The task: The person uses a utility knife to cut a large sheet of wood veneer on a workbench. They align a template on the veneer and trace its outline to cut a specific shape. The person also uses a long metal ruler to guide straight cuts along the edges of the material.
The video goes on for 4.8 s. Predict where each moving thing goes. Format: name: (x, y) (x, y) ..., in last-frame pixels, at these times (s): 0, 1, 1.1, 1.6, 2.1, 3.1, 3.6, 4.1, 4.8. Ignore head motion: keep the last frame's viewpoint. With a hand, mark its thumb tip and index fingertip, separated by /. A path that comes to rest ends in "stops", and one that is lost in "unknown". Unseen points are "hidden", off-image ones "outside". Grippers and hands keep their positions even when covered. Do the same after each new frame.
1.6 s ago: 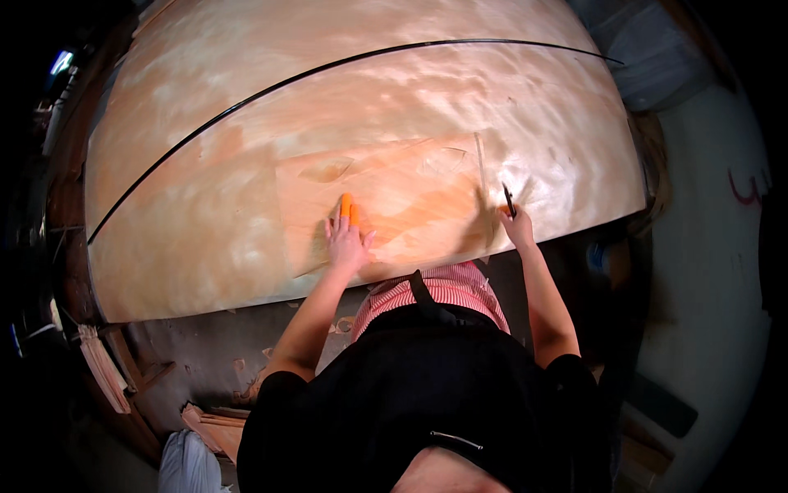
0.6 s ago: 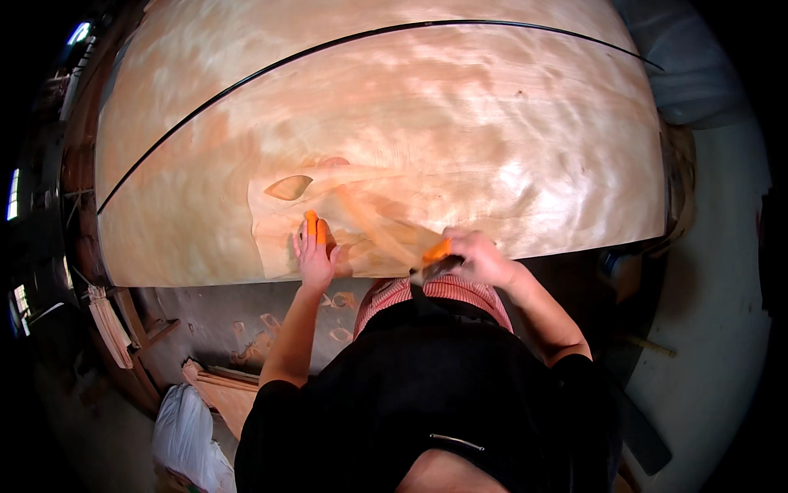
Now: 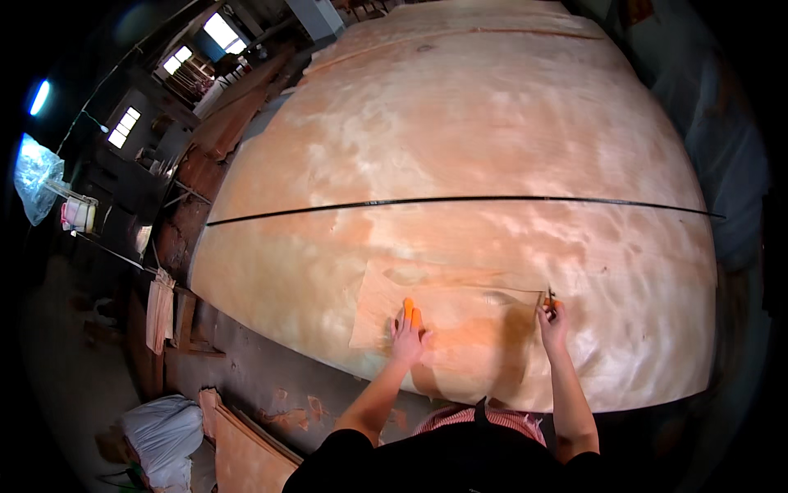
black utility knife: (550, 303) (559, 321) (559, 321) (564, 319) (564, 321) (561, 300) (561, 295) (489, 387) (455, 324)
left hand: (431, 332)/(416, 310) (430, 333)/(415, 312) (430, 333)/(415, 312) (433, 331)/(418, 310) (436, 332)/(421, 309) (434, 334)/(421, 310) (433, 333)/(420, 309) (433, 336)/(419, 314) (419, 304)/(412, 288)
right hand: (540, 308)/(544, 302) (553, 315)/(550, 317) (553, 315)/(550, 318) (557, 312)/(555, 315) (559, 310)/(555, 313) (548, 294)/(555, 294) (547, 290)/(554, 289) (493, 381)/(486, 370) (460, 336)/(461, 336)

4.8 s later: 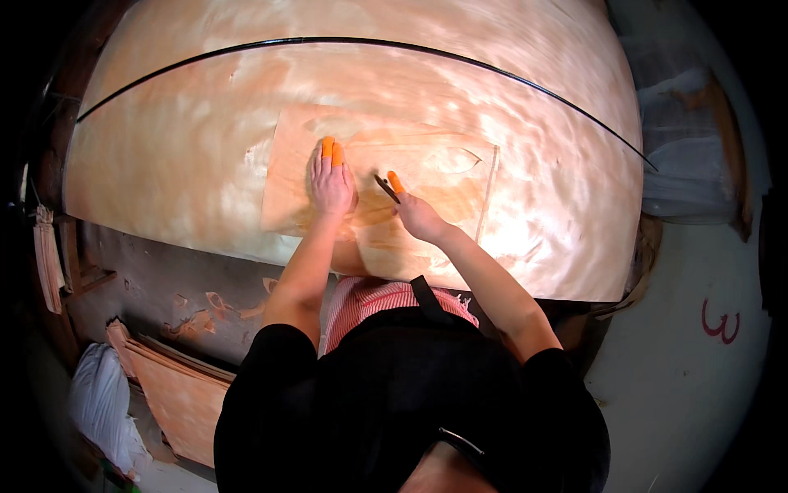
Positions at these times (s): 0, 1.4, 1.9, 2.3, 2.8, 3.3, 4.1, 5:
black utility knife: (389, 190) (416, 169) (514, 168) (518, 163) (487, 268) (503, 343) (346, 323) (251, 287)
small veneer piece with leaf-shaped holes: (379, 185) (379, 185) (379, 185) (384, 192) (371, 195) (337, 203) (195, 112) (203, 114)
left hand: (347, 164)/(339, 143) (365, 172)/(339, 146) (363, 171)/(338, 145) (363, 171)/(338, 145) (363, 173)/(331, 141) (260, 206)/(256, 203) (131, 155)/(126, 159) unknown
right hand: (397, 204)/(396, 204) (434, 180)/(430, 174) (503, 176)/(507, 168) (501, 167)/(510, 163) (469, 261)/(477, 252) (481, 329)/(492, 329) (339, 329)/(339, 318) (250, 291)/(246, 278)

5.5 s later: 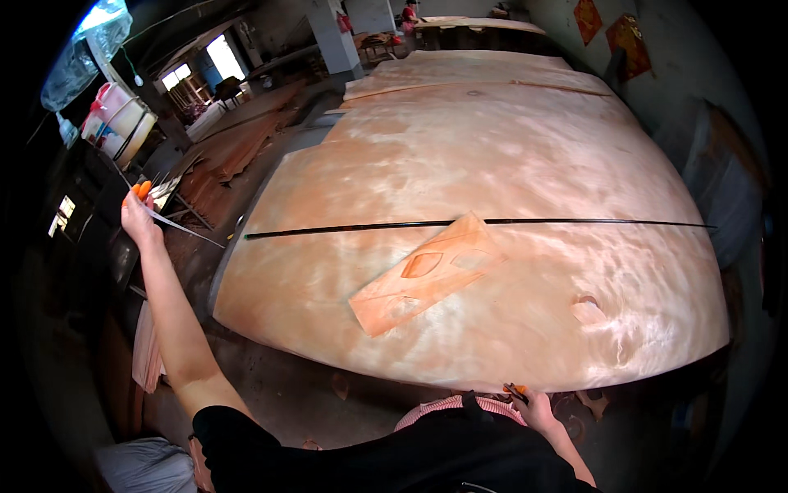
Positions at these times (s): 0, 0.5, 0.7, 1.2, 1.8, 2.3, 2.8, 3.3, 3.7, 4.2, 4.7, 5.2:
black utility knife: (517, 394) (521, 402) (530, 397) (620, 361) (626, 378) (649, 346) (625, 329) (639, 325) (608, 303) (594, 297) (594, 297) (607, 299)
plain leaf-shaped veneer patch: (587, 312) (587, 312) (587, 312) (587, 312) (587, 312) (588, 316) (610, 328) (615, 326) (584, 310) (576, 310) (576, 308) (583, 304)
leaf-shaped veneer scrap with reddish knot hole: (588, 299) (588, 299) (588, 299) (588, 299) (588, 299) (588, 299) (588, 299) (582, 307) (492, 291) stops
white tape strip: (179, 227) (226, 314) (295, 335) (609, 358) (613, 386) (634, 342) (616, 325) (630, 318) (600, 308) (590, 312) (590, 312) (599, 313)
left hand: (128, 191)/(134, 186) (197, 258)/(200, 263) (295, 266)/(285, 263) (606, 371)/(604, 354) (586, 366)/(581, 352) (575, 328)/(578, 314) (599, 338)/(602, 324) (576, 319)/(573, 304) (542, 302)/(534, 286) (566, 330)/(561, 310) stops
right hand: (516, 398)/(514, 390) (520, 407)/(521, 398) (531, 401)/(529, 392) (602, 375)/(604, 359) (619, 389)/(615, 392) (643, 350)/(636, 354) (619, 327)/(617, 328) (630, 325)/(629, 322) (599, 307)/(601, 306) (587, 308)/(592, 307) (586, 308)/(592, 307) (601, 300)/(601, 303)

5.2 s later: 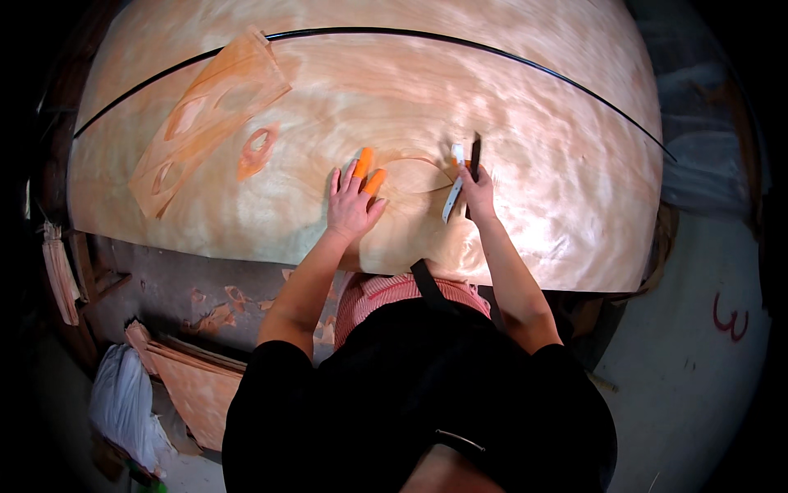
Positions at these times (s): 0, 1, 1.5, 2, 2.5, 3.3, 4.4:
black utility knife: (474, 170) (486, 198) (465, 202) (463, 203) (501, 210) (407, 181) (435, 166)
white tape strip: (454, 185) (463, 213) (452, 211) (451, 227) (501, 248) (401, 200) (424, 172)
left hand: (385, 201)/(382, 175) (434, 218)/(432, 182) (434, 218)/(433, 184) (436, 219)/(444, 189) (431, 213)/(433, 186) (384, 205)/(380, 173) (409, 191)/(415, 161)
right hand: (462, 168)/(463, 171) (469, 192)/(467, 196) (451, 196)/(451, 204) (449, 200)/(449, 207) (488, 212)/(484, 217) (391, 182)/(395, 190) (425, 178)/(426, 183)

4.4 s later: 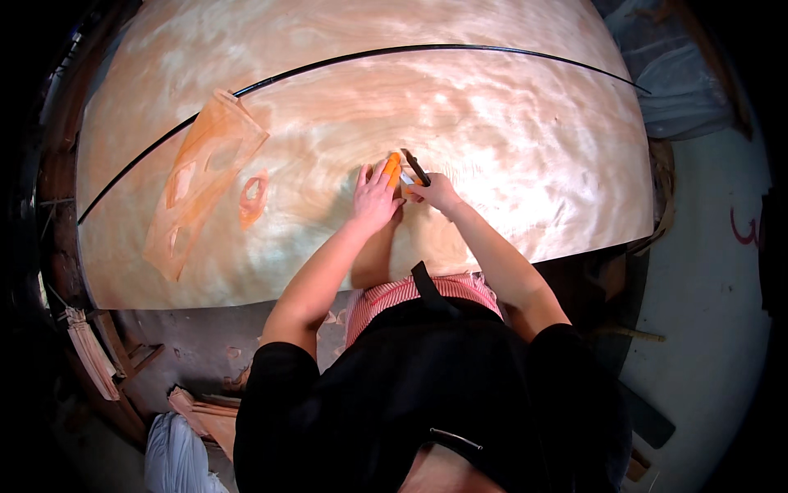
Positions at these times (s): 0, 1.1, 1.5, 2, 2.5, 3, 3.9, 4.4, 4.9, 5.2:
black utility knife: (417, 170) (486, 238) (481, 257) (457, 279) (432, 324) (336, 335) (134, 328) (108, 280) (117, 274) (118, 289)
small veneer piece with leaf-shaped holes: (202, 177) (202, 177) (203, 186) (282, 256) (332, 395) (272, 416) (163, 422) (110, 394) (92, 374) (87, 350)
white tape strip: (408, 179) (419, 199) (419, 199) (419, 199) (419, 199) hidden hidden hidden hidden hidden
left hand: (400, 201)/(397, 171) (349, 198)/(334, 180) (230, 203)/(213, 198) (300, 280)/(298, 282) (323, 417)/(318, 415) (260, 427)/(258, 424) (153, 434)/(152, 431) (97, 398)/(97, 396) (77, 376)/(79, 376) (76, 363)/(73, 363)
right hand: (411, 184)/(414, 189) (478, 239)/(476, 247) (473, 266)/(466, 268) (448, 281)/(443, 283) (422, 323)/(424, 325) (331, 341)/(333, 339) (138, 329)/(136, 326) (111, 284)/(106, 276) (118, 280)/(115, 269) (120, 294)/(115, 283)

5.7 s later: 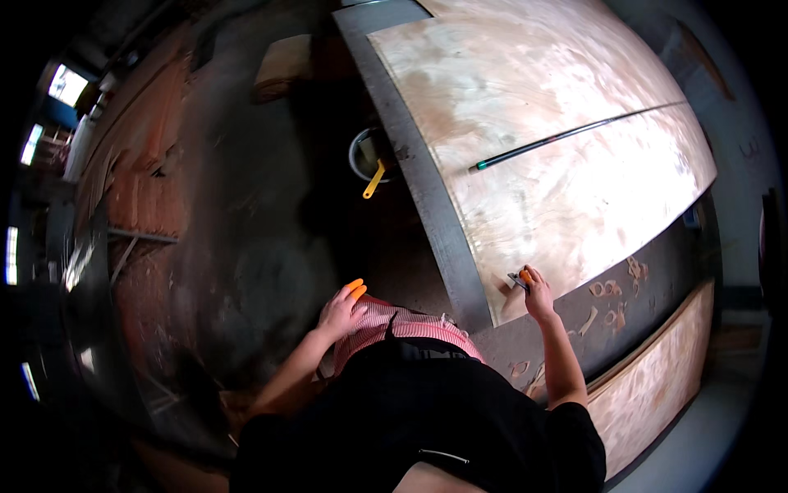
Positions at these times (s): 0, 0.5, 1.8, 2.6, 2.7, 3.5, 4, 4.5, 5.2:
black utility knife: (520, 282) (500, 183) (372, 76) (378, 98) (374, 97) (517, 219) (480, 288) (484, 214) (540, 299)
long black ruler strip: (579, 129) (579, 129) (528, 102) (532, 119) (531, 117) (472, 141) (415, 167) (442, 217) (571, 241)
large veneer sheet: (566, 136) (566, 136) (531, 115) (536, 118) (535, 117) (556, 146) (587, 188) (605, 187) (618, 211)
left hand: (364, 308)/(362, 288) (399, 142)/(396, 121) (364, 165)/(361, 172) (375, 178)/(369, 184) (374, 177)/(368, 183) (378, 185)/(372, 193) (406, 180)/(397, 186) (433, 222)/(439, 215) (428, 260)/(432, 260)
right hand: (531, 287)/(524, 272) (495, 186)/(497, 184) (385, 82)/(389, 83) (380, 94)/(374, 87) (377, 92)/(371, 85) (516, 203)/(518, 198) (481, 275)/(482, 269) (469, 205)/(475, 207) (524, 283)/(521, 290)

